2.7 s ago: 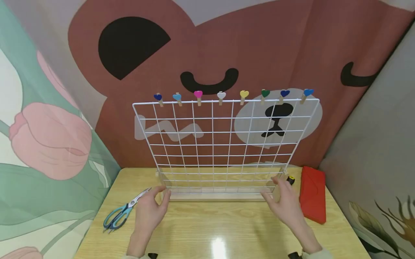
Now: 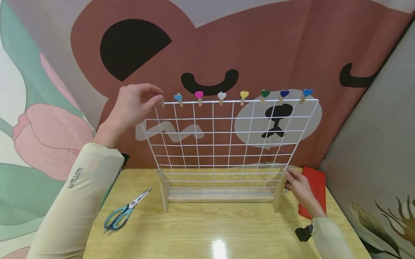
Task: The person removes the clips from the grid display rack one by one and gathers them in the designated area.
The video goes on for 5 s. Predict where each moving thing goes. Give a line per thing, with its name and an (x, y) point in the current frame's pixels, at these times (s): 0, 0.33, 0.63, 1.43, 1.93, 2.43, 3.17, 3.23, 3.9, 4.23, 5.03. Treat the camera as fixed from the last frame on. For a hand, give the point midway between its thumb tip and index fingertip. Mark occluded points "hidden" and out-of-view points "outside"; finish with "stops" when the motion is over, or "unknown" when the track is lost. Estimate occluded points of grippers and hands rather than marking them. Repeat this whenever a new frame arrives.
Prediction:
dark blue heart clip: (161, 102) (161, 102) (161, 102) (156, 93) (145, 115) (153, 158) (164, 197) (163, 199) (163, 218) stops
left hand: (163, 96) (164, 96) (163, 96) (155, 86) (145, 109) (155, 153) (166, 194) (166, 196) (165, 215) stops

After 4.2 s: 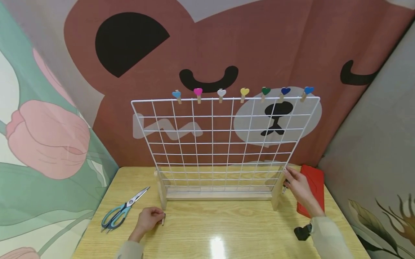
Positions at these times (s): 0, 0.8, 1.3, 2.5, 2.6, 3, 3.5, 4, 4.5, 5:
left hand: (165, 216) (165, 214) (164, 213) (169, 178) (170, 174) (176, 149) (170, 114) (174, 93) (179, 97) (179, 95)

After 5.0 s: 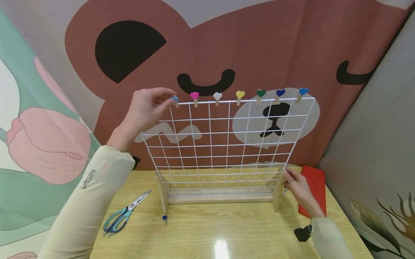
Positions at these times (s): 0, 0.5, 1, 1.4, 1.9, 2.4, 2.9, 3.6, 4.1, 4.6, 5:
light blue heart clip: (175, 101) (176, 101) (176, 102) (176, 100) (168, 96) (163, 123) (161, 159) (161, 187) (161, 205) (158, 218) (157, 221)
left hand: (177, 99) (178, 98) (179, 99) (178, 95) (169, 91) (164, 120) (162, 156) (163, 184) (163, 200) (160, 213) (159, 218)

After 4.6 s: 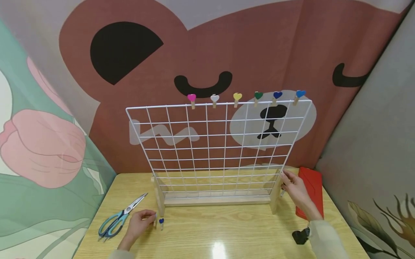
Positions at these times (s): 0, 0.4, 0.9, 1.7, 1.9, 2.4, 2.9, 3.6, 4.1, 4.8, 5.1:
left hand: (156, 216) (156, 221) (156, 222) (156, 222) (154, 219) (151, 195) (160, 166) (169, 122) (174, 96) (193, 86) (199, 92)

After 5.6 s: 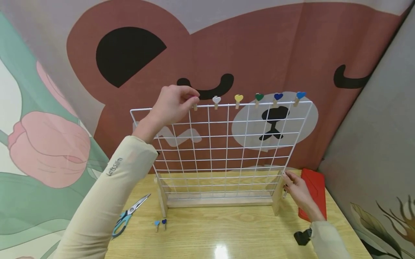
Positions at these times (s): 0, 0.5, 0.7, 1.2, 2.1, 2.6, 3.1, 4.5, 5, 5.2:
pink heart clip: (195, 104) (195, 104) (195, 104) (194, 105) (182, 102) (165, 125) (166, 156) (157, 208) (147, 218) (146, 222)
left hand: (201, 99) (200, 99) (200, 100) (200, 100) (184, 96) (167, 118) (169, 150) (160, 203) (150, 213) (148, 216)

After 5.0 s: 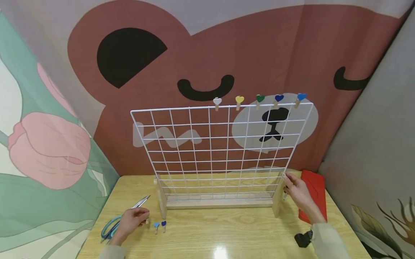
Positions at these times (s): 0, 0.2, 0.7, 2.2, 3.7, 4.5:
pink heart clip: (147, 219) (146, 223) (149, 228) stops
left hand: (150, 214) (148, 217) (152, 223) (155, 194) (200, 108) (220, 101)

